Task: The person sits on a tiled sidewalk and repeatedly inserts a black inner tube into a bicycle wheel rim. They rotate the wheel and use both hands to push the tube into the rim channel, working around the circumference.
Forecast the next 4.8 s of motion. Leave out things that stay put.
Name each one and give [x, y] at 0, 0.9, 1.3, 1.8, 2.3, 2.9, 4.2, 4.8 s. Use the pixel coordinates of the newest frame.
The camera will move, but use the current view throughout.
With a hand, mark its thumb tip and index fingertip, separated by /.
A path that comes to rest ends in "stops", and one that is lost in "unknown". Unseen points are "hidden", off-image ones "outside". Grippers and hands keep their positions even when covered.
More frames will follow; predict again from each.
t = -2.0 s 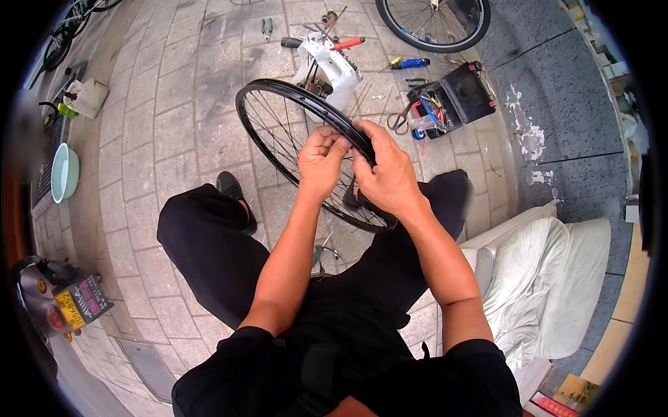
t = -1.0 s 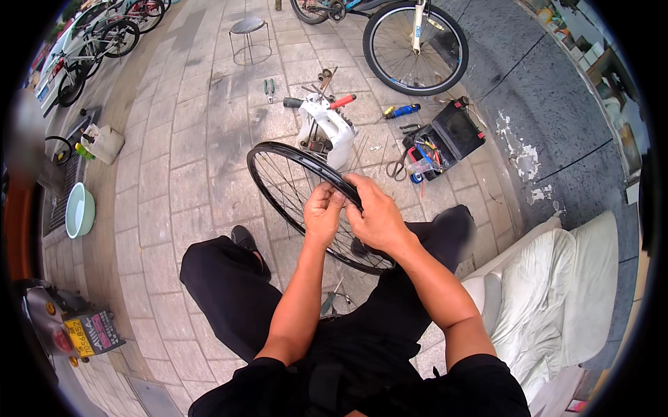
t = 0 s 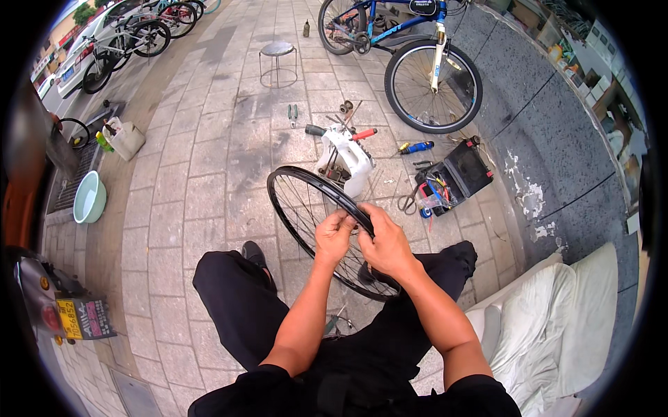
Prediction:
black spoked bicycle wheel: [334, 234] [329, 228] [327, 208] [309, 227] [300, 201] [312, 216] [334, 235] [333, 236]
left hand: [354, 220]/[354, 214] [325, 213]/[326, 207] [306, 208]/[320, 208] [264, 185]/[260, 194] [274, 172]/[262, 182] [292, 194]/[283, 201] [290, 160]/[299, 161] [263, 165]/[269, 161]
right hand: [364, 232]/[366, 207] [343, 229]/[348, 202] [339, 231]/[346, 205] [387, 216]/[388, 219] [391, 210]/[394, 217] [400, 211]/[401, 210] [363, 165]/[361, 161] [372, 160]/[368, 158]

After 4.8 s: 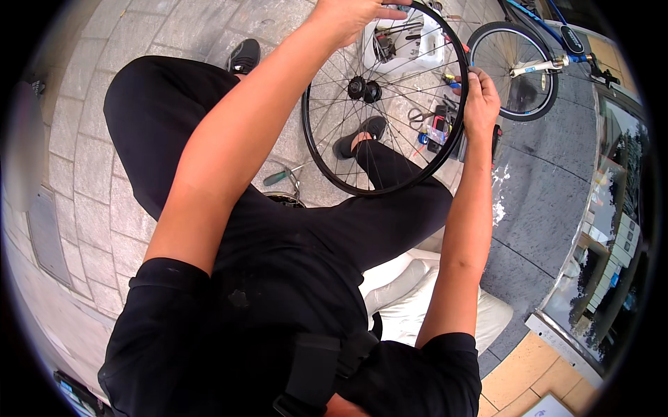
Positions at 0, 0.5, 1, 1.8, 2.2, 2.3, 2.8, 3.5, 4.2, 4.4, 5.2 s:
black spoked bicycle wheel: [382, 96] [385, 97] [386, 97] [386, 94] [386, 95] [386, 95] [386, 95] [386, 95] [376, 90] [370, 89] [374, 95]
thin metal spoke: hidden [310, 21] [318, 73] [330, 78] [332, 78] [331, 77] [335, 78] [342, 86] [369, 84] hidden hidden
left hand: outside [281, 8]/[279, 9] [281, 62]/[276, 64] [306, 68]/[299, 71] [310, 68]/[304, 70] [305, 68]/[300, 69] [312, 70]/[307, 70] [318, 85]/[311, 82] [334, 83]/[330, 68] [403, 22]/outside [440, 43]/[421, 7]
right hand: [471, 73]/[465, 67] [479, 78]/[465, 78] [480, 79]/[465, 80] [476, 72]/[464, 71] [474, 71]/[463, 69] [474, 70]/[463, 69] [474, 71]/[463, 69] [474, 72]/[463, 72] [449, 50]/[441, 49] [446, 46]/[428, 48] [390, 95]/[387, 101]

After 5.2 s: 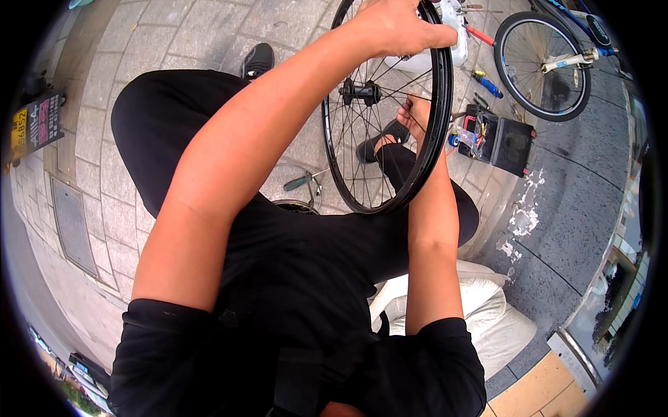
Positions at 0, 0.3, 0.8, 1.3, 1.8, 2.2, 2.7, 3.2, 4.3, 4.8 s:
black spoked bicycle wheel: [382, 99] [381, 99] [382, 102] [383, 103] [380, 109] [380, 114] [375, 112] [374, 114] [374, 87] [366, 88]
left hand: [450, 34]/outside [450, 37]/outside [451, 44]/[433, 1] [458, 55]/[435, 6] [452, 56]/[439, 18] [447, 46]/[425, 10] [420, 51]/[423, 39] [416, 47]/[420, 44] [375, 97]/[387, 83] [375, 101]/[378, 55]
right hand: [413, 95]/[410, 102] [434, 99]/[429, 106] [452, 82]/[447, 94] [436, 52]/[430, 49] [433, 74]/[420, 80] [416, 62]/[408, 78] [407, 60]/[408, 68] [402, 66]/[401, 71] [392, 83]/[397, 70] [375, 77]/[379, 63]

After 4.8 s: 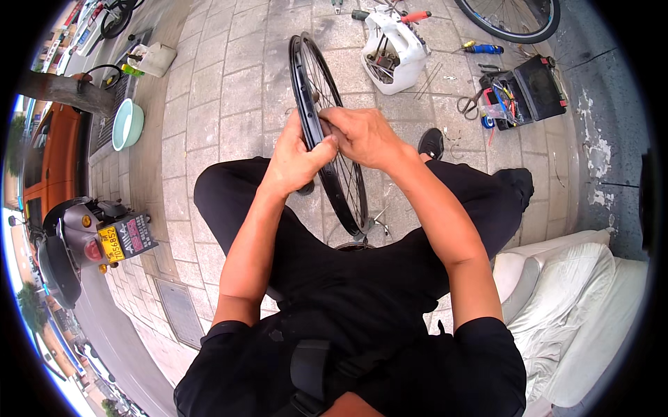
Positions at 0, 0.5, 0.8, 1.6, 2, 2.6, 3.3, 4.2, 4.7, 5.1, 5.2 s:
black spoked bicycle wheel: [328, 136] [341, 94] [347, 77] [356, 104] [366, 140] [360, 147] [364, 145] [359, 144] [364, 141] stops
left hand: [333, 141]/[321, 108] [302, 101]/[300, 78] [316, 85]/[299, 71] [376, 132]/[361, 102] [421, 170]/[394, 137] [420, 170]/[394, 138] [431, 167]/[404, 132] [423, 155]/[393, 128] [420, 151]/[395, 126] stops
right hand: [331, 124]/[326, 113] [434, 121]/[433, 125] [462, 143]/[463, 145] [445, 95]/[442, 96] [411, 146]/[407, 137] [411, 150]/[405, 139] [416, 144]/[415, 134] [415, 154]/[406, 132] [404, 156]/[419, 122] [408, 156]/[411, 130] [408, 156]/[413, 130]

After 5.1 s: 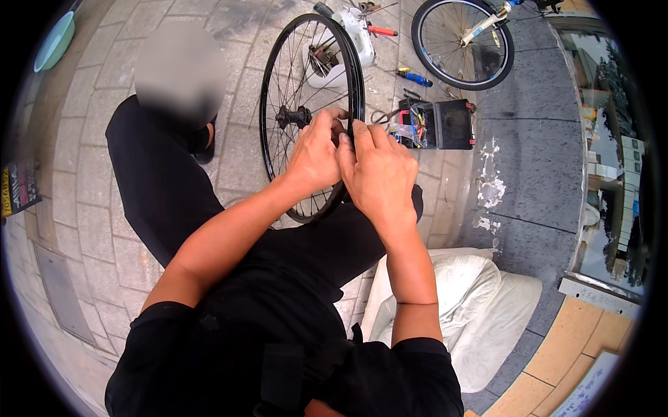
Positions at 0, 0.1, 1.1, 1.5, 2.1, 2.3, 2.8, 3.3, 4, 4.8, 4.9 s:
black spoked bicycle wheel: [310, 118] [310, 118] [317, 107] [317, 104] [319, 105] [320, 105] [319, 105] [319, 105] [320, 106] [317, 99] [315, 100]
left hand: [352, 138]/[338, 112] [355, 141]/[340, 113] [372, 113]/[375, 105] [371, 109]/[373, 105] [367, 108]/[375, 106] [369, 108]/[377, 106] [368, 108]/[377, 106] [368, 109]/[377, 105] [375, 113]/[379, 110] [358, 113]/[362, 105] [352, 112]/[355, 106]
right hand: [349, 141]/[359, 120] [349, 141]/[360, 120] [376, 128]/[387, 111] [375, 125]/[386, 106] [378, 126]/[388, 106] [379, 126]/[388, 106] [378, 127]/[387, 106] [379, 126]/[387, 106] [379, 127]/[388, 107] [360, 126]/[380, 107] [355, 128]/[375, 107]

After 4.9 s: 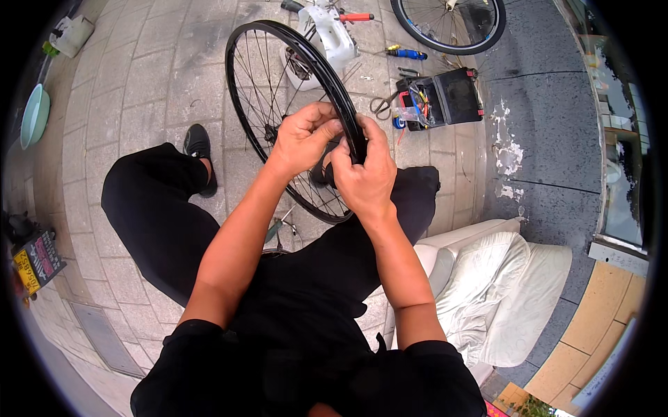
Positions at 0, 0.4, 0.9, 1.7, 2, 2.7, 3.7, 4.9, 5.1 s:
black spoked bicycle wheel: [294, 123] [295, 127] [294, 131] [290, 131] [286, 130] [277, 128] [287, 123] [281, 126] [286, 129]
left hand: [339, 125]/[341, 117] [324, 129]/[326, 124] [318, 129]/[315, 127] [313, 131]/[311, 127] [313, 128]/[312, 121] [314, 124]/[317, 119] [353, 118]/[352, 104] [321, 125]/[322, 120] [308, 122]/[310, 118]
right hand: [345, 145]/[362, 117] [336, 148]/[353, 121] [335, 151]/[350, 124] [328, 153]/[340, 124] [326, 149]/[339, 121] [328, 147]/[339, 118] [355, 130]/[374, 103] [324, 147]/[347, 110] [316, 147]/[339, 111]

